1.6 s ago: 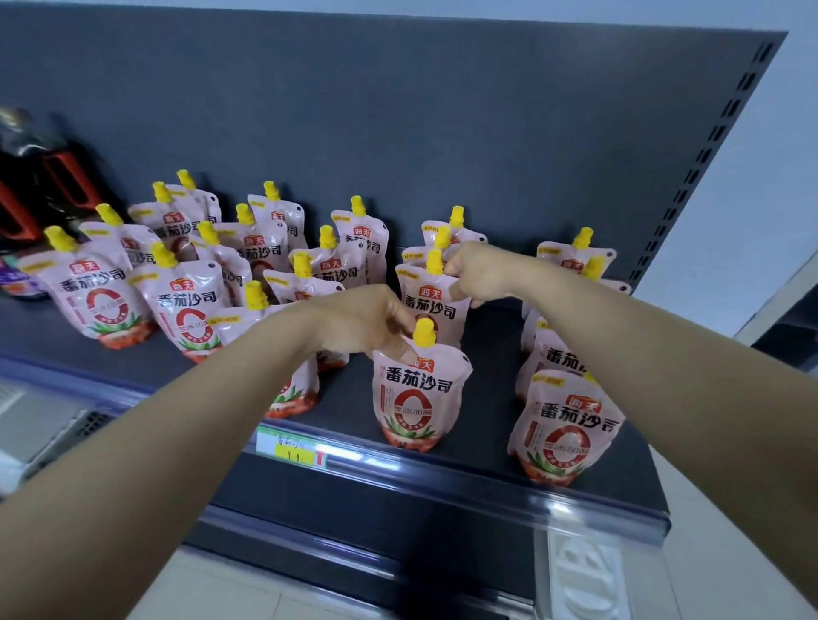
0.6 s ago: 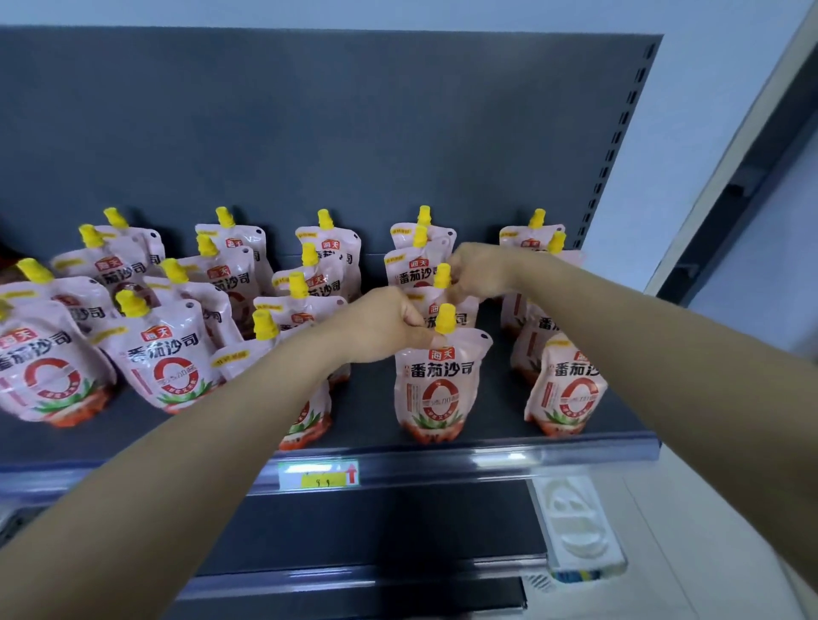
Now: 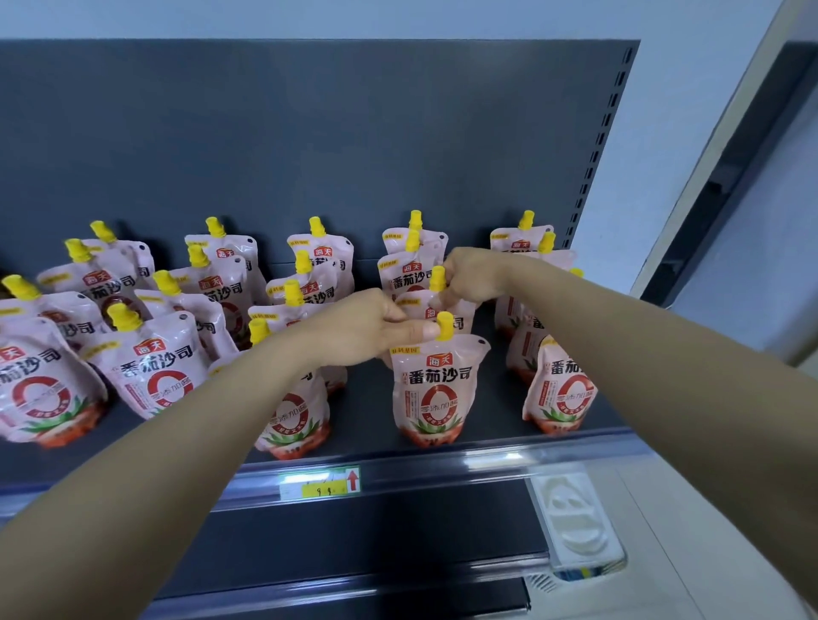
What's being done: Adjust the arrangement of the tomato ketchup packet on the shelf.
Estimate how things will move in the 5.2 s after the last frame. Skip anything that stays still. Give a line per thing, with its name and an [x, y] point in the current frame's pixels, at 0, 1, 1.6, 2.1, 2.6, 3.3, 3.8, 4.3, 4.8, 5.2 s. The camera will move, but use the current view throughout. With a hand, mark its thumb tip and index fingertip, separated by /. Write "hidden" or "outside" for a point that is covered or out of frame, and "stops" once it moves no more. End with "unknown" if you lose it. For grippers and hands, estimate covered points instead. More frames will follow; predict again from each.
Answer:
pink ketchup pouch with yellow cap: [437, 314] [434, 319] [438, 323] [437, 323] [433, 323] [430, 322] [431, 324] [428, 339] stops
pink ketchup pouch with yellow cap: [409, 274] [409, 274] [419, 274] [429, 271] [430, 270] [437, 268] [438, 269] [439, 268] [431, 279] [432, 281]
left hand: [440, 330]/[418, 359] [395, 278]/[405, 272] [426, 300]/[426, 298] [427, 299]/[427, 302] [421, 300]/[424, 298] [415, 308]/[413, 310] [410, 311]/[407, 307] [426, 268]/[419, 283] [409, 264]/[406, 262] [409, 266]/[409, 267]
right hand: [431, 303]/[448, 306] [463, 252]/[453, 243] [411, 265]/[429, 257] [423, 260]/[443, 261] [421, 265]/[432, 263] [427, 268]/[448, 256] [428, 266]/[448, 256] [448, 221]/[439, 224] [440, 241]/[451, 241] [442, 236]/[456, 233]

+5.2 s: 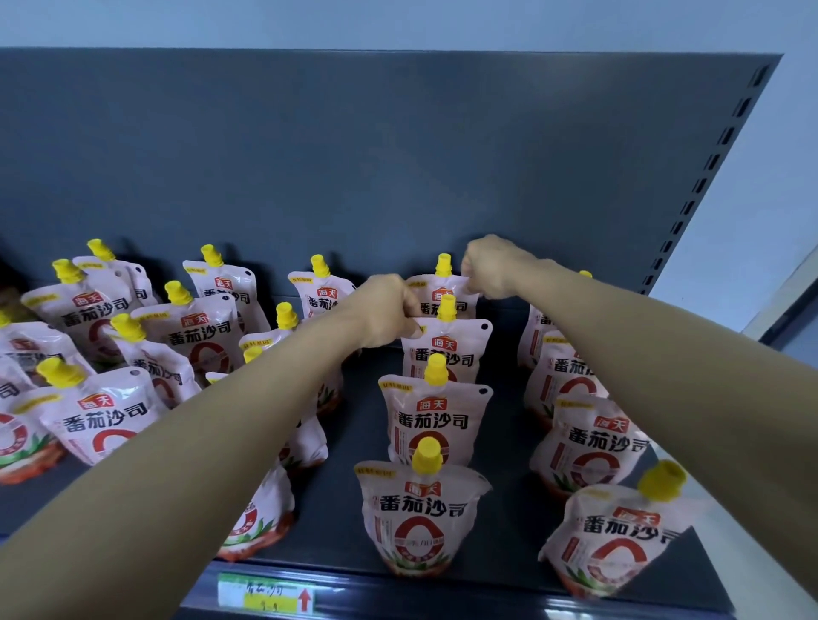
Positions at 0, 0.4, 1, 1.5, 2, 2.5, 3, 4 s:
pink ketchup pouch with yellow cap: [432, 415] [432, 415] [432, 415] [445, 393] [440, 399] [417, 422] stops
pink ketchup pouch with yellow cap: [445, 349] [445, 346] [415, 352] stops
pink ketchup pouch with yellow cap: [253, 508] [253, 508] [253, 508] [253, 508] [253, 508] [253, 508] [244, 501] [256, 490]
pink ketchup pouch with yellow cap: [297, 424] [297, 424] [297, 424] [297, 424] [297, 424] [297, 424] [264, 397] [267, 396]
left hand: [419, 329]/[419, 329] [419, 329]/[420, 326] [400, 389]/[411, 389] [397, 480]/[393, 487] [414, 485]/[421, 475] [206, 446]/[203, 418] [213, 473]/[177, 495] [206, 474]/[218, 461]
right hand: [469, 290]/[484, 290] [483, 291]/[496, 298] [484, 331]/[477, 332] [466, 396]/[456, 379] [448, 367]/[445, 357] [293, 383]/[303, 354] [292, 384]/[322, 379] [292, 380]/[306, 382]

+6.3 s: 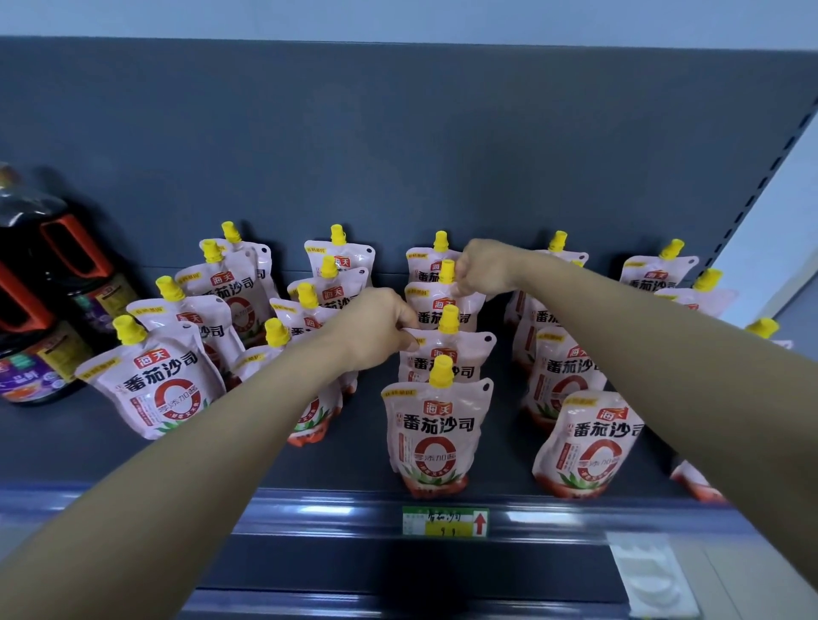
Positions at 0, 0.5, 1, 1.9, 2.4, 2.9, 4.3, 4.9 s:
pink ketchup pouch with yellow cap: [444, 306] [444, 304] [445, 308] [447, 304] [429, 315] stops
pink ketchup pouch with yellow cap: [436, 265] [436, 265] [445, 264] [451, 262] [416, 269] [363, 279] stops
pink ketchup pouch with yellow cap: [297, 390] [297, 390] [297, 390] [297, 390] [297, 390] [296, 398] [285, 434] [289, 435]
pink ketchup pouch with yellow cap: [314, 325] [314, 325] [314, 325] [314, 325] [314, 325] [293, 329] [289, 353] [296, 349]
left hand: [418, 341]/[415, 349] [415, 291]/[416, 280] [411, 295]/[418, 298] [408, 274]/[421, 269] [317, 275]/[309, 278] [275, 377]/[262, 380] [256, 413]/[248, 414] [253, 405]/[247, 404]
right hand: [456, 284]/[460, 281] [473, 252]/[476, 244] [477, 262]/[480, 265] [467, 236]/[470, 241] [335, 294]/[337, 284] [348, 312]/[350, 322] [300, 337]/[315, 336] [307, 327]/[328, 329]

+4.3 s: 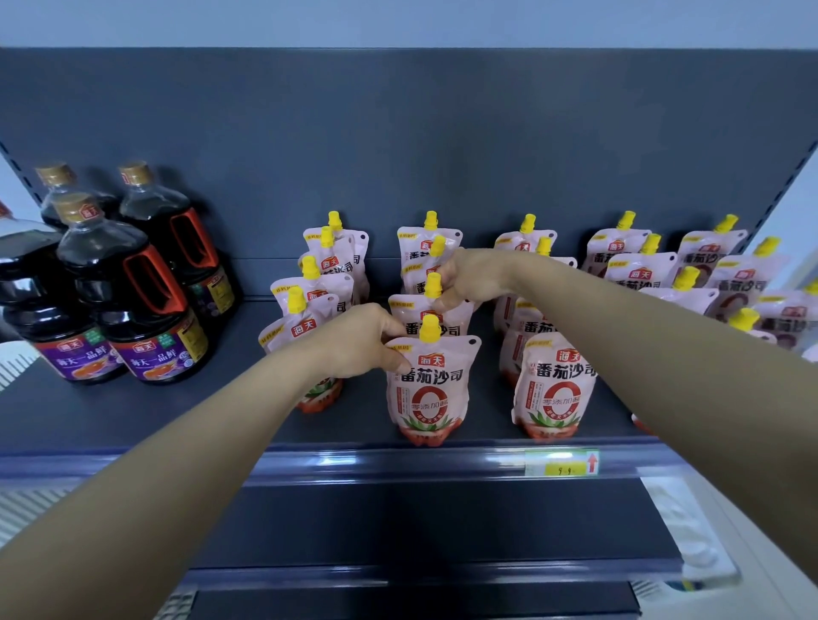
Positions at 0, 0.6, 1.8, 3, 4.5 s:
left hand: [411, 367]/[407, 367] [407, 361]/[398, 362] [418, 308]/[420, 308] [409, 249]/[412, 248] [376, 216]/[376, 209]
right hand: [432, 304]/[437, 306] [434, 297]/[445, 300] [425, 254]/[448, 255] [445, 204]/[455, 215] [405, 208]/[413, 211]

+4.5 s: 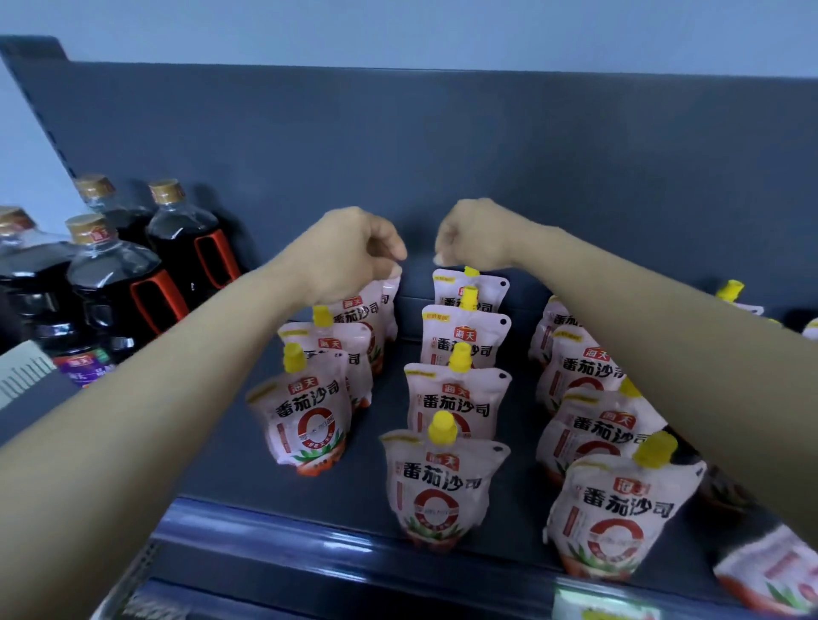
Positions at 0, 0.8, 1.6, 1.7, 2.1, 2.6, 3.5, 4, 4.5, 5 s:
pink ketchup pouch with yellow cap: [307, 415] [295, 452] [287, 462] stops
pink ketchup pouch with yellow cap: [335, 352] [304, 358] [284, 376] [281, 376] [292, 374] [304, 375] stops
pink ketchup pouch with yellow cap: [358, 311] [358, 311] [358, 311] [358, 311] [351, 309] [346, 315] [340, 319] [318, 316] [338, 321] [334, 321]
pink ketchup pouch with yellow cap: [378, 289] [378, 289] [378, 289] [378, 289] [378, 289] [378, 289] [378, 289] [378, 289] [366, 279] [358, 279]
left hand: [401, 268]/[403, 258] [274, 419]/[249, 420] [205, 386]/[230, 397] [222, 368]/[238, 371] [293, 356]/[293, 348] [303, 358]/[304, 360] [293, 355]/[296, 359] [291, 293]/[289, 302] [320, 302]/[319, 311] [319, 307]/[315, 313]
right hand: [441, 256]/[452, 257] [331, 333]/[344, 327] [332, 349]/[337, 345] [354, 324]/[341, 322] [359, 294]/[364, 279] [336, 301]/[356, 299] [336, 301]/[345, 299] [381, 251]/[378, 245] [358, 256]/[369, 261] [354, 256]/[365, 259]

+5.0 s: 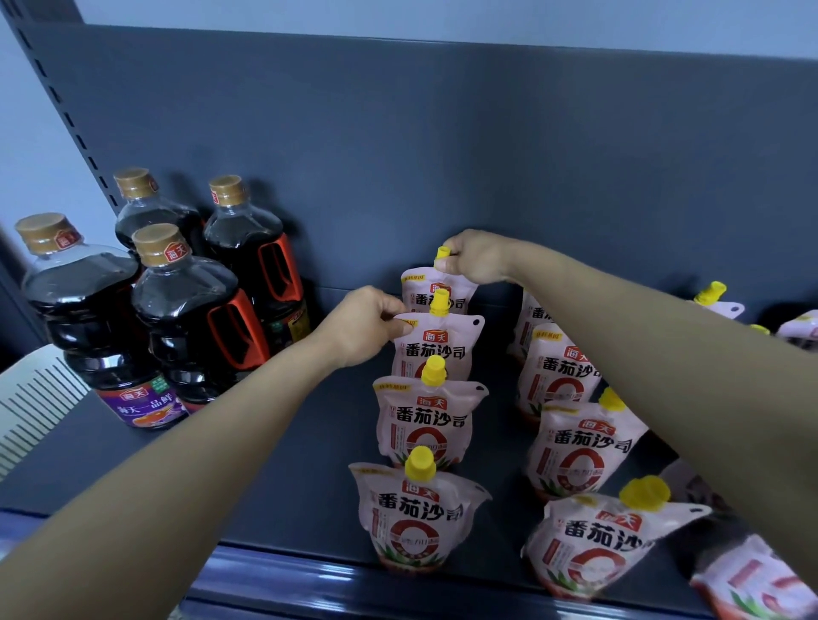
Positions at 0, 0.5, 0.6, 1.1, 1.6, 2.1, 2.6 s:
pink ketchup pouch with yellow cap: [583, 446] [583, 446] [583, 446] [583, 446] [583, 446] [583, 446] [585, 417]
pink ketchup pouch with yellow cap: [415, 515] [415, 515] [415, 515] [415, 515] [417, 515] [421, 540] [425, 535]
left hand: [411, 325]/[416, 335] [404, 308]/[408, 292] [402, 296]/[405, 285] [400, 475]/[434, 456] [415, 484]/[431, 477] [410, 485]/[437, 460] [455, 435]/[469, 410]
right hand: [438, 263]/[459, 269] [448, 257]/[467, 253] [449, 253]/[466, 249] [480, 322]/[478, 318] [603, 514]/[577, 468] [618, 483]/[589, 443] [611, 396]/[624, 409]

